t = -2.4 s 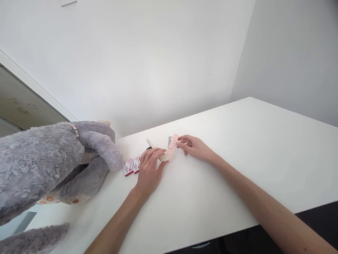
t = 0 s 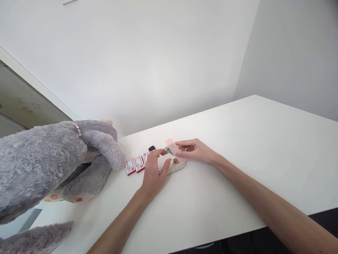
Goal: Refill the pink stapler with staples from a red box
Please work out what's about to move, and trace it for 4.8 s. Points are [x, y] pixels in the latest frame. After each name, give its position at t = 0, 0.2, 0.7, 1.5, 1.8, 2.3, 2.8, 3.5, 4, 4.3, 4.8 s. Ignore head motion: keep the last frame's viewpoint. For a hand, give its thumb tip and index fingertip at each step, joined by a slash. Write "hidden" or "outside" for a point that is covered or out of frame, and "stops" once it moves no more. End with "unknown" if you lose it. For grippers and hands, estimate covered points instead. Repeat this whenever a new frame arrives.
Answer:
pink stapler: [175, 156] [175, 157] [176, 156] [179, 157] [180, 156] [183, 152] stops
left hand: [167, 159]/[166, 153] [165, 157]/[165, 153] [169, 159]/[168, 164] [176, 164]/[175, 165] [179, 166]/[178, 165] [175, 164]/[175, 162] [173, 162]/[173, 159] [172, 161]/[169, 155] [165, 157]/[162, 148] [165, 156]/[160, 147] [163, 155]/[157, 146]
right hand: [176, 153]/[170, 150] [176, 157]/[169, 155] [173, 158]/[169, 154] [176, 152]/[170, 150] [178, 146]/[171, 145] [193, 126]/[189, 130] [199, 127]/[198, 129] [197, 133]/[195, 134] [195, 133]/[192, 135] stops

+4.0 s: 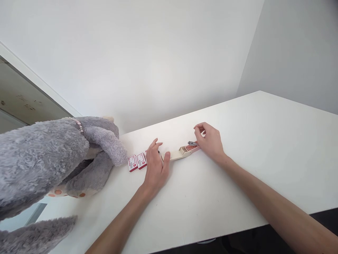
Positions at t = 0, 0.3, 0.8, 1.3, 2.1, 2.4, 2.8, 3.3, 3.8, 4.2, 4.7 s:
left hand: [167, 153]/[163, 144] [166, 153]/[162, 144] [164, 152]/[159, 143] [160, 151]/[156, 143] [158, 150]/[156, 145] [158, 150]/[160, 150] [148, 145]/[156, 157] [149, 145]/[150, 159] [147, 146]/[152, 161] [147, 146]/[149, 164] [145, 145]/[155, 160]
right hand: [197, 130]/[195, 132] [197, 129]/[194, 131] [196, 129]/[194, 131] [197, 129]/[194, 131] [198, 129]/[195, 131] [198, 128]/[195, 130] [199, 128]/[195, 129] [182, 141]/[178, 146] [170, 163]/[169, 169] [164, 180]/[166, 180] [162, 186]/[164, 184]

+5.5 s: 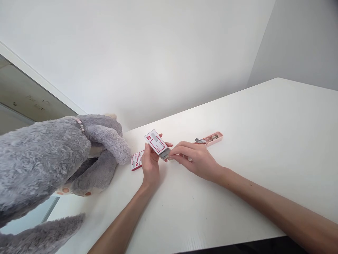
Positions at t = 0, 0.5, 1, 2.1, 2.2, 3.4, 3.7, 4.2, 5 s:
red staple box: [157, 143] [161, 140] [164, 141] [164, 141] [163, 141] [154, 137] [156, 138] [160, 138] [162, 137]
left hand: [147, 143]/[162, 136] [156, 145]/[168, 151] [160, 146]/[169, 151] [159, 145]/[168, 154] [158, 145]/[167, 154] [151, 140]/[163, 140] [152, 140]/[164, 140] [154, 141]/[164, 140] [157, 143]/[164, 140]
right hand: [174, 154]/[170, 158] [173, 156]/[172, 157] [173, 156]/[170, 156] [174, 158]/[172, 159] [174, 157]/[172, 159] [172, 156]/[169, 155] [172, 156]/[169, 155] [172, 158]/[169, 157] [174, 152]/[170, 151]

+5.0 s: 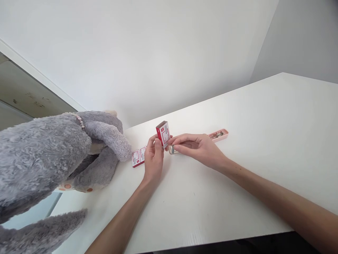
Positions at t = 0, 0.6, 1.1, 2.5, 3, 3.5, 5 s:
red staple box: [163, 133] [158, 132] [164, 134] [154, 145] [154, 148] hidden [151, 150]
strip of staples: [173, 150] [174, 150] [172, 158] [175, 160] [179, 148] [214, 175] [215, 183]
left hand: [158, 139]/[165, 137] [155, 136]/[162, 138] [160, 139]/[170, 138] [149, 138]/[146, 138] [151, 139]/[150, 136] [169, 147]/[172, 143] [213, 183]/[213, 185]
right hand: [175, 148]/[171, 148] [175, 148]/[170, 148] [172, 156]/[169, 156] [177, 161]/[174, 157] [181, 146]/[179, 145] [204, 111]/[204, 113] [200, 115]/[203, 124]

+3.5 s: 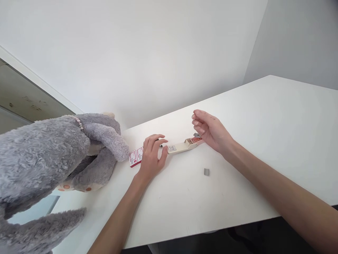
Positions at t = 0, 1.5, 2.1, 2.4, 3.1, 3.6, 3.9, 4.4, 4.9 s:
strip of staples: [206, 171] [206, 179] [180, 150] [179, 153] [179, 152] [189, 122] [192, 116] [185, 124] [185, 134]
left hand: [165, 147]/[167, 143] [205, 179]/[205, 180] [178, 150]/[179, 155] [178, 151]/[178, 154] [175, 150]/[176, 149] [181, 158]/[182, 155] [182, 158]/[184, 147] [182, 158]/[183, 143] [181, 158]/[179, 143]
right hand: [195, 112]/[195, 114] [191, 116]/[195, 124] [177, 139]/[180, 142] [177, 151]/[175, 153] [179, 155]/[173, 152] [189, 123]/[187, 119] [193, 116]/[191, 113] [185, 124]/[184, 124] [187, 132]/[185, 133]

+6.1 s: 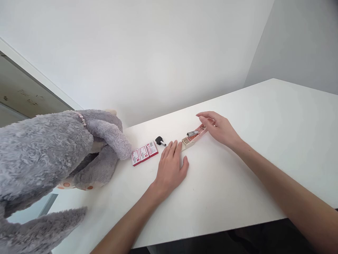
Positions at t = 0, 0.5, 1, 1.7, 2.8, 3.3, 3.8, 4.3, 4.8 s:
pink stapler: [191, 138] [192, 137] [189, 139] [182, 143] [192, 132] [192, 131] [193, 132] [200, 138] [232, 176]
red staple box: [152, 148] [152, 148] [152, 148] [152, 148] [152, 148] [152, 148] [153, 149] [154, 150] [183, 184]
red staple box: [144, 152] [144, 152] [144, 152] [144, 152] [144, 152] [144, 152] [144, 152] [143, 155] [170, 189]
red staple box: [136, 157] [136, 157] [136, 157] [136, 157] [136, 157] [136, 157] [136, 157] [134, 162] [157, 195]
small black-headed keys: [160, 141] [160, 141] [160, 141] [160, 141] [165, 140] [170, 140] [164, 140] stops
left hand: [185, 157]/[183, 142] [187, 158]/[184, 141] [190, 161]/[182, 136] [186, 158]/[169, 133] [177, 152]/[169, 134] [178, 152]/[170, 134] [175, 149]/[162, 132] [163, 151]/[152, 143] [197, 189]/[182, 165]
right hand: [199, 117]/[195, 118] [202, 112]/[196, 110] [185, 135]/[182, 133] [182, 143]/[177, 140] [187, 135]/[185, 120] [188, 134]/[185, 123] [188, 134]/[185, 124] [190, 136]/[186, 127] [204, 162]/[201, 146]

